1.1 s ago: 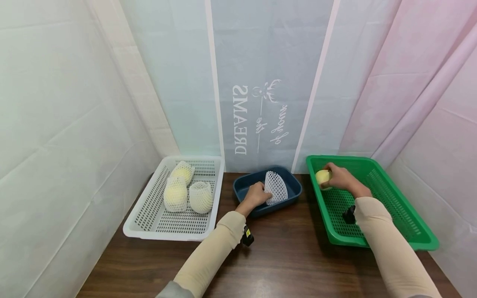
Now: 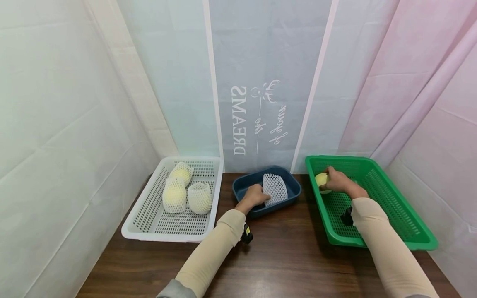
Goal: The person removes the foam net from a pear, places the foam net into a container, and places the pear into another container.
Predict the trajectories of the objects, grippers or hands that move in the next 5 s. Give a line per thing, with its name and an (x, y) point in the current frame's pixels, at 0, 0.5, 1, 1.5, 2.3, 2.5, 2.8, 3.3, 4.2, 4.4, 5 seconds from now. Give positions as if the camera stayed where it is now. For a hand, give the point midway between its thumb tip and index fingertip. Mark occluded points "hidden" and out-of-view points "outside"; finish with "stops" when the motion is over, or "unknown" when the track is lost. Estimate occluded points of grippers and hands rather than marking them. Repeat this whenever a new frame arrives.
left hand: (271, 200) (271, 200) (268, 198) (268, 195) (271, 188) (270, 186) (268, 184) (260, 184) (242, 178) (238, 177) (226, 177)
right hand: (328, 181) (328, 180) (330, 174) (326, 172) (307, 179) (300, 181) (292, 185) (273, 190) (245, 198) (241, 198) (231, 199)

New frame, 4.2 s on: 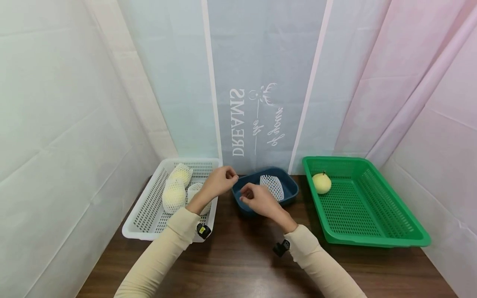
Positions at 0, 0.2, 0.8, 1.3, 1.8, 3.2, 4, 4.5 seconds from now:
white foam net: (195, 195) (195, 195) (195, 195) (195, 195) (195, 195) (201, 207) stops
left hand: (241, 178) (237, 177) (225, 177) (218, 182) (216, 189) (211, 202) stops
right hand: (244, 198) (240, 198) (230, 199) (228, 198) (224, 199) (217, 201) stops

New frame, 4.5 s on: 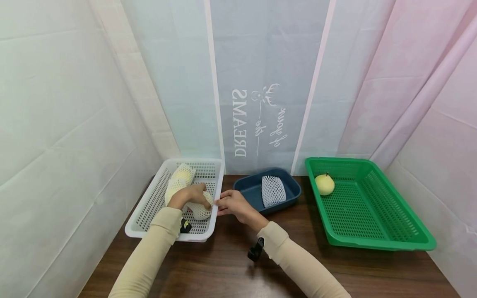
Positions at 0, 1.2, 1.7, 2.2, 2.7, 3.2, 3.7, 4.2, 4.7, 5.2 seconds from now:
yellow pear: (202, 206) (203, 198) (203, 196) (204, 193) (205, 190) (207, 187) (211, 184) (215, 182) (219, 182) (224, 182)
white foam net: (202, 207) (202, 200) (202, 198) (203, 195) (204, 191) (206, 188) (210, 186) (214, 184) (218, 183) (224, 183)
left hand: (211, 201) (212, 195) (210, 192) (211, 190) (212, 186) (213, 183) (218, 181) (220, 179) (224, 179) (228, 180)
right hand: (218, 202) (218, 201) (218, 201) (219, 202) (221, 199) (220, 194) (219, 189) (221, 186) (225, 185) (231, 185)

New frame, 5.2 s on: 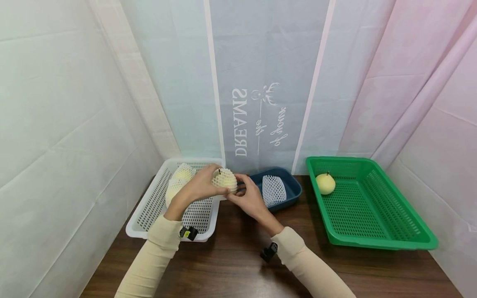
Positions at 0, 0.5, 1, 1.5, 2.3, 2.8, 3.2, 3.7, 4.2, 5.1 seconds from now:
yellow pear: (224, 181) (229, 182) (235, 182) (240, 184) (247, 189) (251, 195) (254, 201) (256, 208) (258, 215) (257, 229)
white foam net: (224, 183) (228, 183) (233, 184) (239, 186) (246, 191) (251, 198) (254, 204) (256, 212) (258, 219) (257, 233)
left hand: (229, 180) (231, 181) (233, 184) (239, 184) (249, 190) (254, 196) (257, 201) (260, 210) (262, 217) (261, 233)
right hand: (232, 184) (238, 184) (244, 184) (249, 186) (257, 191) (262, 198) (266, 202) (268, 212) (270, 219) (267, 233)

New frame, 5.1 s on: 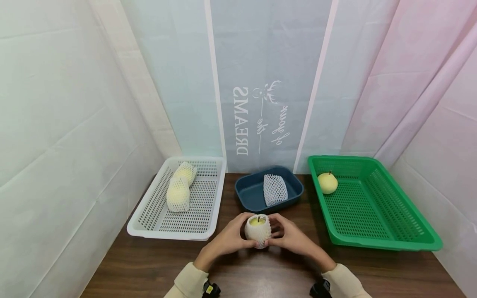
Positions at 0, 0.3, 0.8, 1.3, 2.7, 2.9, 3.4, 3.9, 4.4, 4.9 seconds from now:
right hand: (268, 233) (267, 233) (267, 237) (267, 239) (261, 228) (262, 228) (263, 233) (264, 233) (262, 234) (258, 236)

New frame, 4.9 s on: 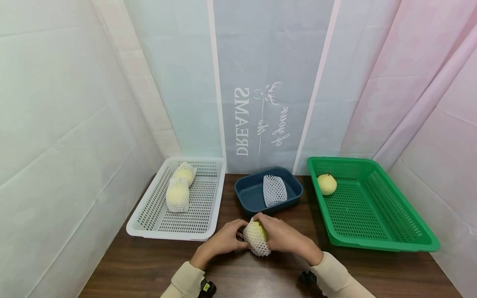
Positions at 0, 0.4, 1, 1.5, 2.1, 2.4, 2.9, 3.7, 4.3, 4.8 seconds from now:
yellow pear: (258, 233) (258, 233) (259, 230) (260, 228) (261, 225) (261, 223) (263, 219) (265, 212) (269, 206) (273, 200)
white foam net: (256, 239) (255, 238) (255, 238) (256, 237) (255, 235) (255, 234) (255, 232) (258, 230) (258, 227) (258, 223)
left hand: (256, 239) (255, 239) (255, 238) (255, 237) (254, 235) (255, 234) (256, 232) (256, 230) stops
right hand: (258, 237) (258, 236) (259, 233) (262, 229) (261, 227) (261, 225) (262, 222) (265, 214) (268, 208) (272, 202)

